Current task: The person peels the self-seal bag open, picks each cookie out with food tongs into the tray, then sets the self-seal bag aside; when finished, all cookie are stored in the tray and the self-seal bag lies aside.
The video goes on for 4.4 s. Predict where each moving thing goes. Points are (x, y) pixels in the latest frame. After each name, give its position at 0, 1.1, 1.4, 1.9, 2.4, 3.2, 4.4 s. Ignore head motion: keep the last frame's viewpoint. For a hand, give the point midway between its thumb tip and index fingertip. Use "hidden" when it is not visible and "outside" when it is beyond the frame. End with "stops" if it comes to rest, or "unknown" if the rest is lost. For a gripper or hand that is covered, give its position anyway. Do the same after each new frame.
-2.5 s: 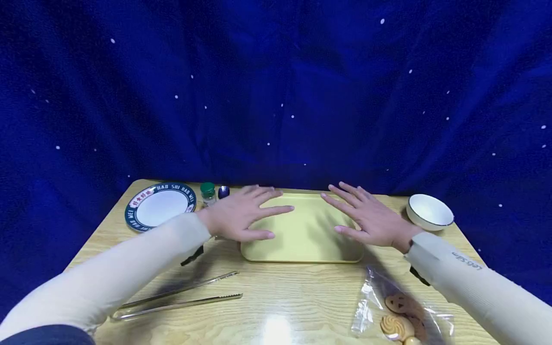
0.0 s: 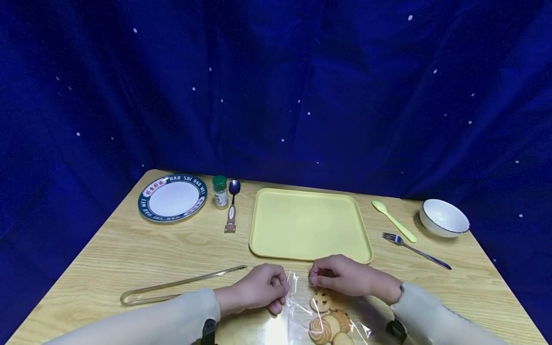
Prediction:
clear self-seal bag: (329, 314) (329, 318) (330, 319) (330, 320) (329, 320) (325, 321) (317, 318)
left hand: (287, 286) (296, 280) (292, 276) (285, 285) (279, 295) (283, 315) (265, 328)
right hand: (311, 277) (299, 276) (301, 275) (301, 272) (301, 282) stops

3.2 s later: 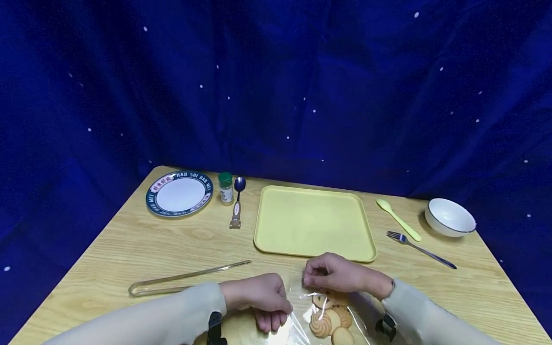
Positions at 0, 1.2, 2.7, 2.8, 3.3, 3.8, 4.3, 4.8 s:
clear self-seal bag: (328, 316) (319, 312) (316, 309) (317, 309) (323, 300) (322, 301) stops
smiley-face cookie: (322, 299) (320, 299) (319, 298) (320, 298) (322, 282) (320, 283) (315, 283) (315, 283)
swirl butter cookie: (321, 324) (315, 324) (315, 323) (316, 323) (321, 306) (320, 307) (314, 307) (314, 307)
plain round cookie: (333, 320) (328, 320) (328, 318) (329, 319) (333, 303) (332, 303) (326, 302) (325, 302)
brown chocolate-chip cookie: (344, 316) (340, 317) (339, 316) (340, 316) (342, 298) (340, 295) (336, 298) (335, 298)
left hand: (287, 310) (269, 322) (286, 297) (288, 296) (296, 280) (300, 275) (295, 276) (294, 277)
right hand: (305, 280) (305, 281) (351, 284) (355, 284) (355, 265) (338, 275) (337, 279) (326, 281)

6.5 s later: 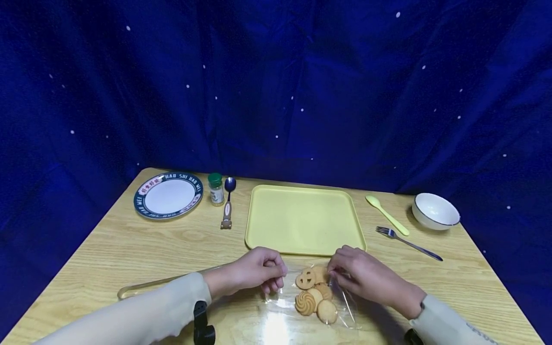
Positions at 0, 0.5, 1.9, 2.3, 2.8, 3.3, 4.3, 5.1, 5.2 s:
metal food tongs: (177, 279) (177, 279) (187, 260) (213, 273) (248, 271) (249, 270) (211, 220) (252, 200) (252, 201)
smiley-face cookie: (305, 280) (305, 280) (305, 280) (305, 280) (305, 279) (303, 281) (259, 210) (280, 196) (279, 197)
left hand: (287, 269) (273, 273) (188, 263) (209, 279) (246, 275) (244, 273) (212, 226) (244, 205) (243, 206)

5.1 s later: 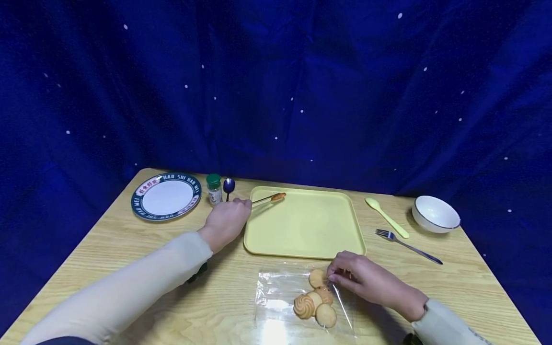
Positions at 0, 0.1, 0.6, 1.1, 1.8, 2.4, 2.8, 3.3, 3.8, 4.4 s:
metal food tongs: (251, 203) (251, 204) (245, 212) (214, 229) (212, 287) (242, 295) (246, 296) (244, 296) (201, 279) (231, 230)
swirl butter cookie: (304, 307) (304, 307) (304, 307) (304, 307) (304, 307) (304, 307) (303, 310) (302, 309) (261, 281) (279, 219)
left hand: (243, 207) (242, 208) (247, 214) (213, 234) (207, 288) (242, 293) (242, 295) (238, 295) (198, 281) (232, 234)

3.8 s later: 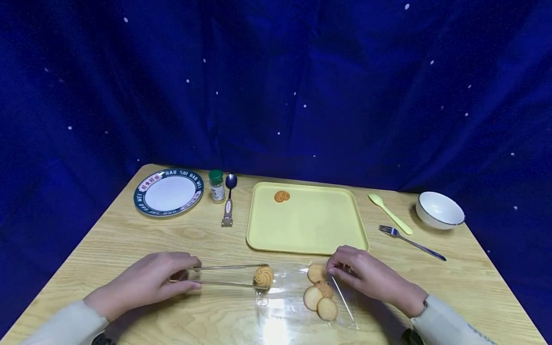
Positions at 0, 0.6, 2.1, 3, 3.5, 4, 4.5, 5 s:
metal food tongs: (204, 275) (233, 227) (248, 212) (223, 280) (251, 284) (256, 287) (222, 276) (201, 248)
swirl butter cookie: (264, 277) (282, 215) (305, 199) stops
plain round cookie: (313, 297) (313, 297) (313, 297) (313, 297) (313, 297) (312, 300) (282, 279) (256, 237)
left hand: (201, 277) (235, 231) (249, 216) (221, 282) (248, 284) (251, 288) (222, 276) (202, 251)

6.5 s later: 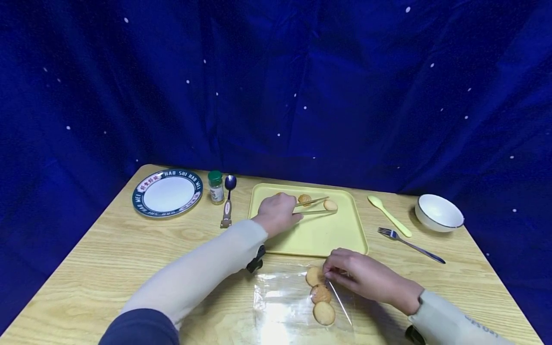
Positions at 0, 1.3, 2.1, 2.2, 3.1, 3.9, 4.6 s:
metal food tongs: (294, 210) (208, 281) (260, 278) (262, 277) (246, 276) (203, 243) (237, 235)
brown chocolate-chip cookie: (321, 294) (321, 294) (321, 294) (323, 295) (309, 288) (263, 231) (284, 223)
left hand: (296, 216) (207, 277) (255, 276) (257, 275) (242, 278) (202, 247) (237, 240)

